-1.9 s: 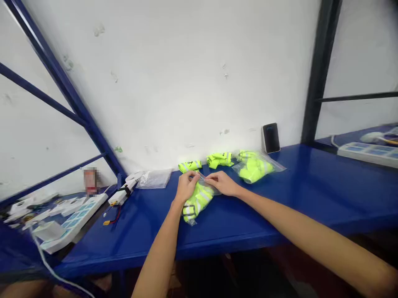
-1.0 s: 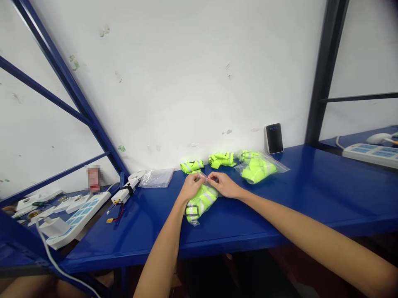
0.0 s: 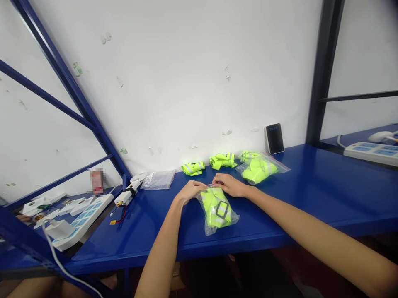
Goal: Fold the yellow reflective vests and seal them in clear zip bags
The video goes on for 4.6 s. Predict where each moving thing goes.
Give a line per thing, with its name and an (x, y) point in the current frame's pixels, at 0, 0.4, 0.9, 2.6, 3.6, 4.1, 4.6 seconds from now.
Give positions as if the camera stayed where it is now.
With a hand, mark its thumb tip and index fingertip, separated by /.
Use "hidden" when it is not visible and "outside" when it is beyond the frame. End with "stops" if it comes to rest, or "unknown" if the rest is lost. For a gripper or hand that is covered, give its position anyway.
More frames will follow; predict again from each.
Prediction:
yellow reflective vest in clear zip bag: (217, 209) (215, 209) (214, 210) (245, 151) (234, 167) stops
yellow reflective vest with black buckle: (223, 161) (223, 161) (223, 161) (223, 161) (205, 183) (210, 184) (198, 185)
left hand: (208, 188)/(208, 190) (210, 189)/(209, 192) (211, 189)/(209, 195) (206, 183)/(207, 190) (197, 176)/(198, 174) (207, 192)/(205, 175) (185, 173)/(190, 173)
right hand: (214, 184)/(215, 188) (214, 184)/(214, 188) (214, 187)/(213, 191) (256, 141)/(259, 139) (208, 183)/(202, 177) (215, 175)/(211, 174) (209, 190)/(200, 175)

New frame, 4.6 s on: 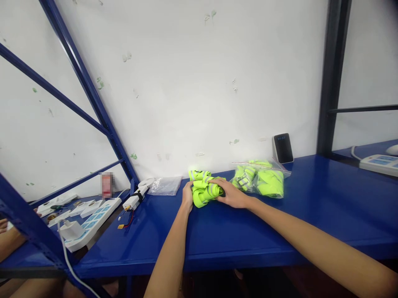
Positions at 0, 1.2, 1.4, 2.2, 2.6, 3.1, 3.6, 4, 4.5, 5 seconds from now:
yellow reflective vest with black buckle: (205, 192) (207, 183) (206, 183) (204, 169) (211, 178) (214, 161) (209, 166) (200, 156) (196, 156) (204, 170)
left hand: (193, 180)/(197, 180) (189, 183)/(186, 178) (190, 181)/(189, 176) (184, 176)/(184, 171) (178, 173)/(181, 168) (194, 186)/(190, 172) (219, 193)/(206, 171) (214, 200)/(206, 177) (193, 182)/(182, 173) (165, 216)/(169, 205)
right hand: (216, 198)/(208, 183) (223, 177)/(221, 170) (220, 182)/(218, 172) (211, 150)/(214, 147) (211, 155)/(214, 154) (231, 136)/(237, 138) (216, 138)/(223, 142) (210, 133)/(214, 136) (215, 130)/(217, 135) (246, 130)/(251, 130)

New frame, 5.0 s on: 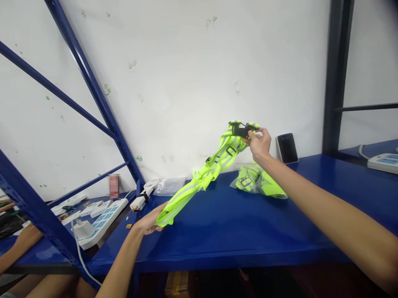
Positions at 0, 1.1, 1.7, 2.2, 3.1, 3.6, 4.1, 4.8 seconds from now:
yellow reflective vest with black buckle: (208, 171) (205, 181) (186, 214) (207, 194) (217, 185) (210, 197) (207, 194) (214, 182)
left hand: (171, 216)/(175, 206) (217, 207)/(215, 197) (176, 182)/(198, 186) (195, 179)/(210, 181) (222, 217)/(219, 203) (199, 206)/(204, 199) (211, 198)/(213, 193) unknown
right hand: (249, 132)/(254, 132) (214, 154)/(219, 152) (211, 191)/(210, 191) (219, 195)/(211, 190) (225, 172)/(223, 168) (226, 191)/(220, 191) (221, 195)/(214, 191) (227, 182)/(220, 178)

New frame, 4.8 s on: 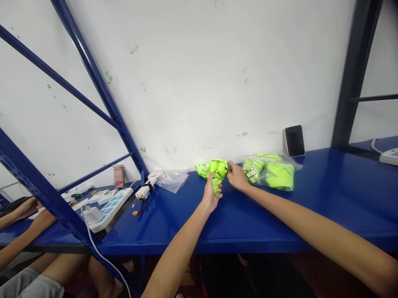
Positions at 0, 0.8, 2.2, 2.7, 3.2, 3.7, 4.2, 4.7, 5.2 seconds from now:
yellow reflective vest with black buckle: (217, 173) (211, 172) (223, 176) (220, 180) (225, 177) (222, 178) (221, 179) stops
clear zip bag: (173, 180) (173, 180) (179, 184) (186, 185) (196, 188) (196, 187) (196, 188) (197, 185) (197, 190)
right hand: (230, 173)/(224, 169) (225, 170)/(223, 161) (225, 182)/(223, 172) (222, 181)/(221, 177) (225, 178)/(224, 176) (224, 179)/(223, 171) (222, 179)/(222, 172) (221, 180)/(219, 171) (220, 181)/(218, 175)

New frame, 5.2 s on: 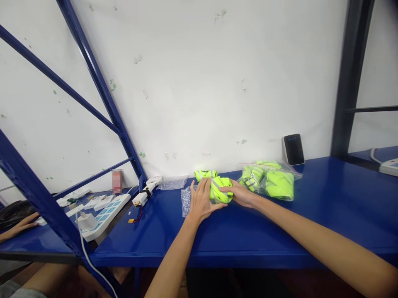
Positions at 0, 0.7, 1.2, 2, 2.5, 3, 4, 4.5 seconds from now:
yellow reflective vest with black buckle: (220, 190) (217, 192) (223, 199) (212, 198) (212, 200) stops
clear zip bag: (195, 199) (198, 201) (200, 200) (207, 198) stops
left hand: (224, 202)/(212, 179) (224, 205)/(215, 181) (225, 213)/(220, 186) (232, 201)/(226, 184) (226, 201)/(226, 188) (229, 189)/(231, 181) (212, 179)/(214, 182) (212, 179)/(215, 182)
right hand: (219, 189)/(218, 183) (218, 187)/(216, 176) (226, 200)/(219, 196) (215, 195)/(216, 190) (217, 198)/(215, 195) (222, 191)/(219, 191) (220, 194)/(222, 195) (220, 196)/(223, 197)

